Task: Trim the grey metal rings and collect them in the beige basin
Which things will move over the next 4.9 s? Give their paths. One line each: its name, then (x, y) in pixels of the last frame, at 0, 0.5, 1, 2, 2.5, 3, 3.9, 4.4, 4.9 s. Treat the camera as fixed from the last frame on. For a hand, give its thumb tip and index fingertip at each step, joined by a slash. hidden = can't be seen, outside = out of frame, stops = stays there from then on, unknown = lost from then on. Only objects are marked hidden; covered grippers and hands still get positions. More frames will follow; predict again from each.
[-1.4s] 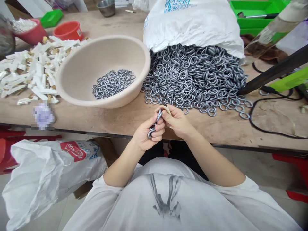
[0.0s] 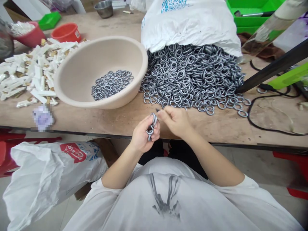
small white-handled trimming knife: (160, 111) (160, 114) (162, 112) (167, 108) (180, 102) (188, 106) (175, 113) (166, 120) (173, 117)
handful of grey metal rings: hidden hidden hidden hidden hidden hidden (151, 122) (156, 125) (163, 122)
left hand: (156, 114)/(154, 125) (158, 116)/(156, 123) (157, 116)/(153, 124) (158, 118)/(153, 129) (108, 80)/(100, 70) unknown
right hand: (157, 113)/(169, 122) (150, 117)/(152, 118) (158, 115)/(160, 118) (163, 109)/(165, 114) (172, 102)/(175, 108) (180, 104)/(181, 109) (167, 114)/(170, 119) (159, 124)/(162, 126) (164, 116)/(163, 123)

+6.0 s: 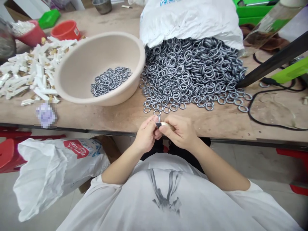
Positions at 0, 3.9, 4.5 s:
small white-handled trimming knife: (163, 124) (194, 108) (193, 110)
left hand: (161, 115)/(156, 127) (152, 152)/(148, 147) (184, 115)/(179, 116)
right hand: (160, 126)/(165, 130) (189, 102)/(185, 109) (189, 108)/(184, 114)

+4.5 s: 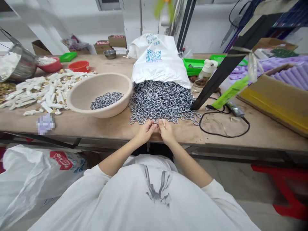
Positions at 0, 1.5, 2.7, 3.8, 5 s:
small white-handled trimming knife: (163, 122) hidden (145, 133) (149, 127) (143, 123)
handful of grey metal rings: hidden (157, 126) (140, 134) (143, 127) (129, 131)
left hand: (157, 125)/(155, 127) (159, 122)/(161, 127) (142, 126)/(141, 135) (142, 122)/(143, 130) (132, 123)/(134, 128)

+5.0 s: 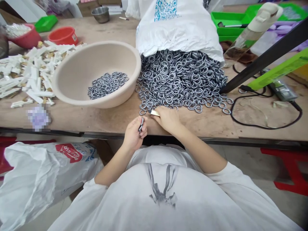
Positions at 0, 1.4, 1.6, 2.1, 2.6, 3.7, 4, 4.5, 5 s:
small white-handled trimming knife: (154, 113) (158, 128) (162, 115) (164, 111) (165, 119) (165, 108) (171, 115) (163, 129) (175, 111)
handful of grey metal rings: (141, 126) (155, 129) (156, 135) (145, 127) (155, 130) (148, 129) (157, 132) (155, 133) (160, 141)
left hand: (144, 116)/(146, 120) (155, 117)/(153, 130) (157, 122)/(154, 135) (148, 114)/(150, 120) (159, 118)/(157, 130) (153, 120)/(155, 121) (159, 118)/(160, 124) (160, 119)/(156, 129) (163, 126)/(159, 136)
right hand: (154, 115)/(156, 114) (155, 131)/(162, 137) (159, 118)/(163, 126) (154, 111)/(157, 117) (162, 121)/(163, 127) (165, 110)/(166, 112) (166, 115)/(165, 123) (161, 131)/(166, 136) (170, 114)/(172, 122)

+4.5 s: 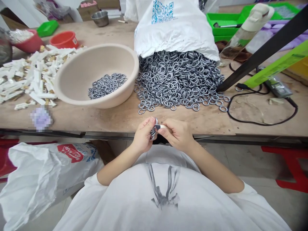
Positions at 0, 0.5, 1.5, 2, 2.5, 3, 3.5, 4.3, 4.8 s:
small white-handled trimming knife: (161, 126) (172, 110) (171, 112) (175, 109) (168, 119) (164, 122) (161, 121) (166, 111) (168, 114)
handful of grey metal rings: (154, 130) (158, 137) (145, 118) (150, 125) (156, 132) (156, 129) stops
left hand: (157, 117)/(154, 127) (160, 123)/(157, 134) (153, 113)/(152, 114) (155, 115)/(155, 117) (164, 120)/(161, 127) (162, 118)/(157, 124) (159, 119)/(154, 125) (156, 115)/(158, 125) (159, 116)/(156, 126)
right hand: (159, 129)/(165, 134) (168, 112)/(170, 120) (168, 113)/(166, 111) (167, 109)/(167, 113) (160, 121)/(159, 119) (159, 125)/(169, 130) (156, 122)/(161, 129) (161, 110)/(160, 118) (159, 117)/(161, 118)

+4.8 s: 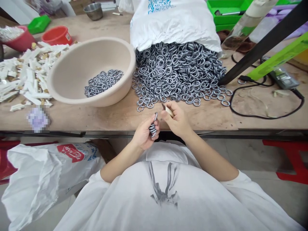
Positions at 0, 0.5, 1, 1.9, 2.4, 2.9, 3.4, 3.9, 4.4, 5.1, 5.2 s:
small white-handled trimming knife: (168, 110) (158, 118) (169, 103) (163, 122) (161, 124) (143, 109) (163, 107) (166, 115) (158, 120) (166, 106) (165, 111)
handful of grey metal rings: (153, 128) (152, 127) (147, 124) (152, 127) (152, 130) hidden hidden hidden hidden hidden hidden
grey metal rings: hidden hidden hidden hidden hidden hidden (156, 115) (159, 116) (154, 117) (151, 119) (155, 117)
left hand: (158, 113)/(156, 124) (156, 113)/(154, 123) (151, 115)/(153, 113) (154, 113)/(153, 123) (155, 118)/(154, 127) (98, 69)/(88, 52) (152, 113)/(157, 123) (160, 115)/(158, 128) (154, 112)/(152, 127) (154, 112)/(155, 112) (159, 111)/(159, 113)
right hand: (158, 114)/(161, 114) (154, 119)/(162, 127) (168, 105)/(171, 106) (160, 125)/(166, 130) (157, 127)/(167, 133) (141, 113)/(142, 110) (158, 107)/(160, 116) (157, 116)/(158, 115) (154, 124)/(162, 129) (158, 107)/(160, 114) (154, 111)/(158, 115)

